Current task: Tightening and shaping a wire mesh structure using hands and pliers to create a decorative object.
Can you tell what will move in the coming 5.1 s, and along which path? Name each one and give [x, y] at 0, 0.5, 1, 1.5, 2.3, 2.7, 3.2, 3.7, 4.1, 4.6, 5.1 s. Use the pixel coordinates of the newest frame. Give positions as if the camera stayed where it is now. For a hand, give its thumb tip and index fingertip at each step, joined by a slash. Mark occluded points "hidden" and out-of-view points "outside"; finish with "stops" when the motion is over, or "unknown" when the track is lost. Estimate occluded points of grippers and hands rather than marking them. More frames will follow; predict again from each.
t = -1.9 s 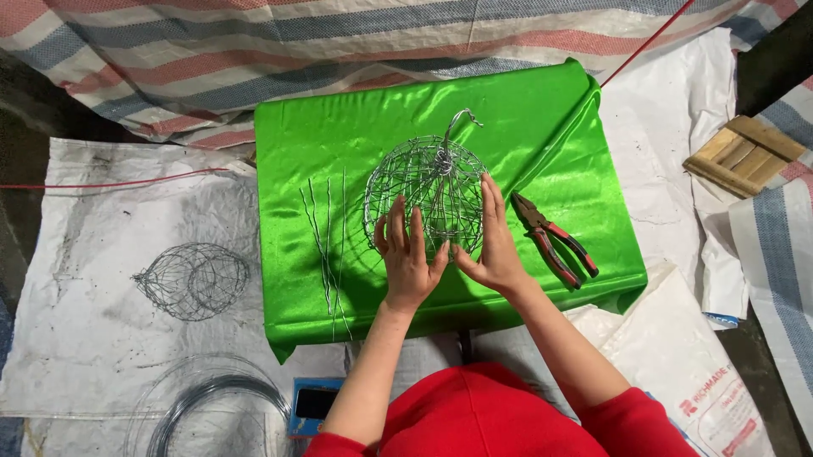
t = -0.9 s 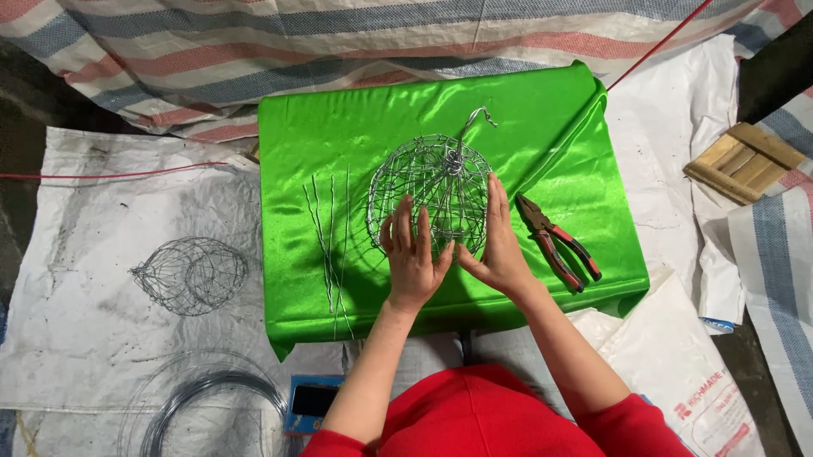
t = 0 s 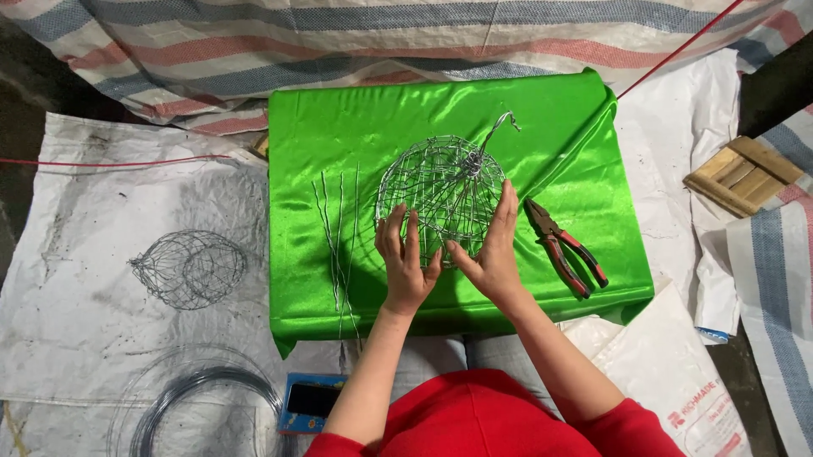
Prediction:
large teardrop wire mesh cage with hook: [442, 199] [443, 201] [458, 193] [448, 192] [453, 188] [450, 188] stops
left hand: [442, 249]/[418, 210] [439, 251]/[414, 211] [460, 250]/[416, 211] [471, 231]/[433, 216] [450, 231]/[439, 214] [449, 231]/[439, 214] [450, 232]/[439, 226] [448, 231]/[444, 226] [444, 241]/[425, 226] [431, 226]/[419, 207] [427, 219]/[420, 209]
right hand: [446, 244]/[506, 185] [447, 245]/[507, 186] [451, 248]/[517, 179] [470, 224]/[501, 168] [451, 228]/[513, 165] [455, 227]/[511, 166] [453, 226]/[511, 167] [452, 228]/[510, 168] stops

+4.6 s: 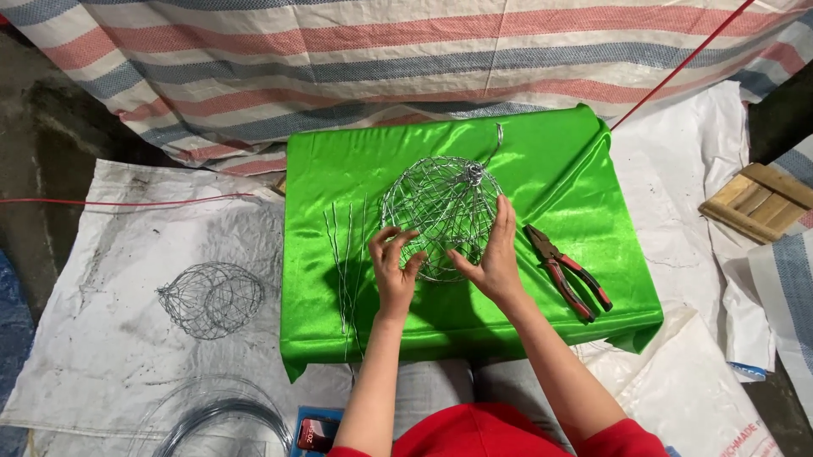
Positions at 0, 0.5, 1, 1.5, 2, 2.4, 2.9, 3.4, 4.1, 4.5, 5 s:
left hand: [428, 248]/[417, 230] [425, 242]/[418, 232] [420, 237]/[417, 232] [424, 251]/[402, 237] [409, 228]/[401, 207] [408, 227]/[402, 222] [402, 220]/[401, 218] [416, 208]/[411, 199] [442, 200]/[433, 176] [437, 198]/[430, 174] [462, 165]/[460, 158]
right hand: [448, 253]/[500, 194] [447, 254]/[499, 195] [448, 254]/[500, 194] [448, 255]/[500, 196] [447, 256]/[498, 197] [447, 255]/[499, 195] [446, 255]/[497, 196] [446, 254]/[497, 195] [442, 256]/[495, 194] [450, 261]/[491, 196] [490, 260]/[515, 222]

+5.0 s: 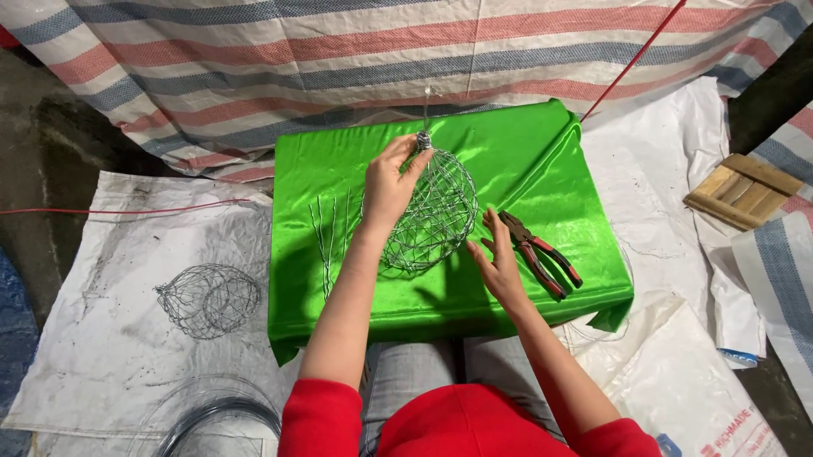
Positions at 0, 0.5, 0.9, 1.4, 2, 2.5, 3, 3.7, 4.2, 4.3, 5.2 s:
large teardrop wire mesh cage with hook: [424, 209] [408, 205] [418, 181] [430, 215] [432, 228] [436, 226] [437, 217] [438, 213] stops
left hand: [430, 150]/[430, 145] [367, 134]/[381, 127] [317, 115]/[334, 98] [377, 150]/[401, 142] [388, 153]/[412, 168] [378, 154]/[405, 168] [364, 147]/[399, 153] [351, 136]/[377, 127] [370, 165]/[402, 166] [368, 170]/[402, 170] [319, 140]/[340, 124]
right hand: [467, 244]/[490, 207] [485, 241]/[494, 216] [484, 242]/[487, 221] [509, 207]/[472, 203] [505, 214]/[471, 210] [509, 210]/[478, 204] [494, 228]/[486, 202] [507, 232]/[490, 202] [522, 217]/[482, 218] [513, 222]/[483, 222] [504, 258]/[493, 228]

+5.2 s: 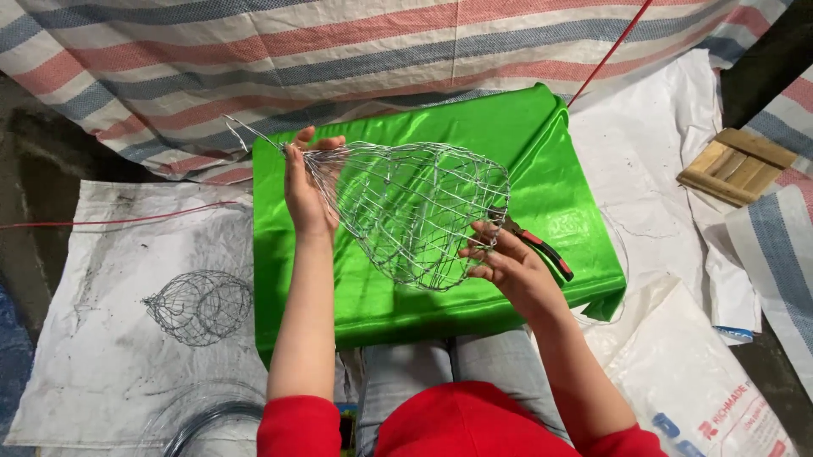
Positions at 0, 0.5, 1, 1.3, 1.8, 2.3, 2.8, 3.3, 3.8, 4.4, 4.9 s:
large teardrop wire mesh cage with hook: [417, 209] [422, 230] [432, 230] stops
left hand: [288, 147]/[309, 128] [357, 151]/[368, 159] [436, 206]/[455, 184] [429, 202]/[454, 182] [429, 205]/[454, 185] [442, 209]/[460, 191] [442, 206]/[460, 186] [447, 212]/[459, 186] [444, 212]/[453, 186] [438, 213]/[447, 180] [437, 212]/[444, 179]
right hand: [489, 256]/[477, 225] [453, 258]/[446, 227] [443, 252]/[440, 213] [439, 258]/[438, 209] [464, 241]/[466, 202] [476, 214]/[471, 207] [467, 222]/[460, 205] [485, 208]/[479, 196] [469, 214]/[473, 193] [483, 235]/[482, 220] [459, 271]/[458, 246]

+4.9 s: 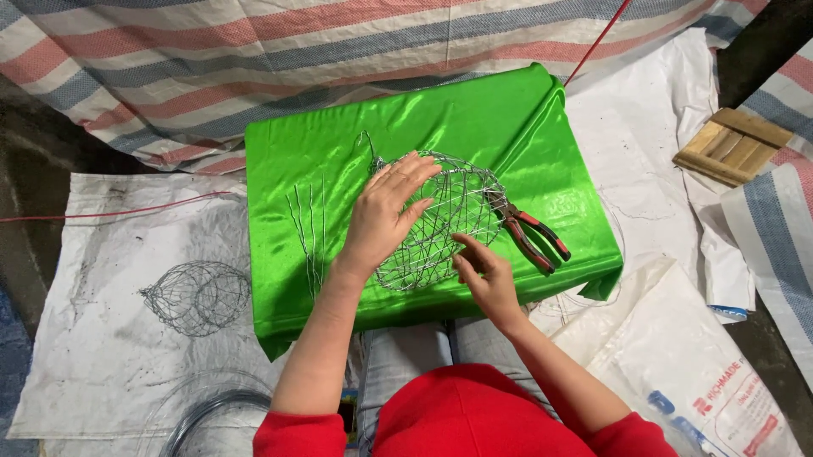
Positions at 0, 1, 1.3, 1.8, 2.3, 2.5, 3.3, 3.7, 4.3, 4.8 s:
left hand: [433, 200]/[441, 166] [433, 200]/[441, 167] [433, 202]/[440, 169] [429, 201]/[437, 169] [429, 203]/[438, 170] [430, 203]/[439, 169] [432, 202]/[441, 169] [434, 203]/[442, 169] [455, 225]/[459, 194] [445, 233]/[441, 205]
right hand: [456, 260]/[454, 234] [456, 268]/[449, 256] [441, 283]/[439, 262] [445, 280]/[444, 254] [464, 257]/[465, 231] [469, 239]/[466, 229] [462, 233]/[466, 227] [463, 233]/[464, 232] [464, 233]/[463, 231] [454, 241]/[452, 231]

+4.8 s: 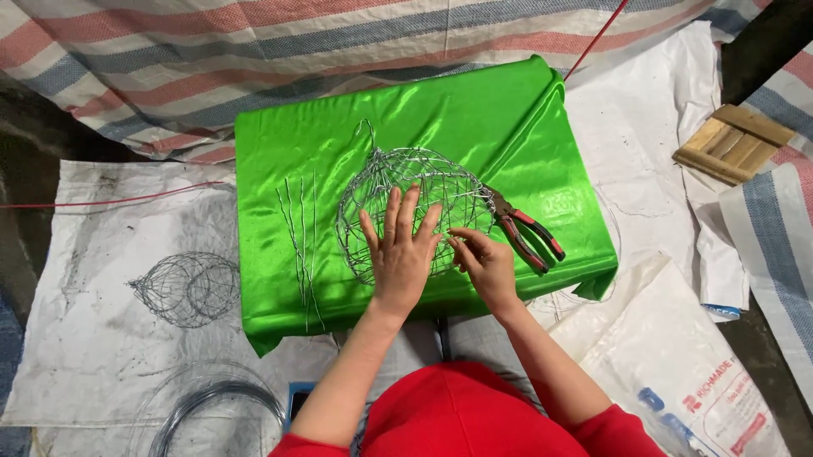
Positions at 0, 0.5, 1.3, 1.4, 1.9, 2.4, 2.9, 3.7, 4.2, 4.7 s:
left hand: [441, 235]/[438, 207] [442, 231]/[438, 209] [436, 229]/[430, 225] [437, 230]/[429, 227] [435, 226]/[433, 226] [432, 225]/[429, 226] [433, 222]/[430, 225] [430, 223]/[443, 216] [415, 224]/[438, 214] [419, 225]/[438, 218]
right hand: [450, 243]/[449, 234] [448, 242]/[447, 235] [447, 249]/[446, 228] [447, 247]/[446, 226] [448, 240]/[439, 225] [447, 238]/[443, 224] [441, 245]/[439, 228] [454, 255]/[453, 226] [450, 269]/[460, 245] [436, 279]/[453, 250]

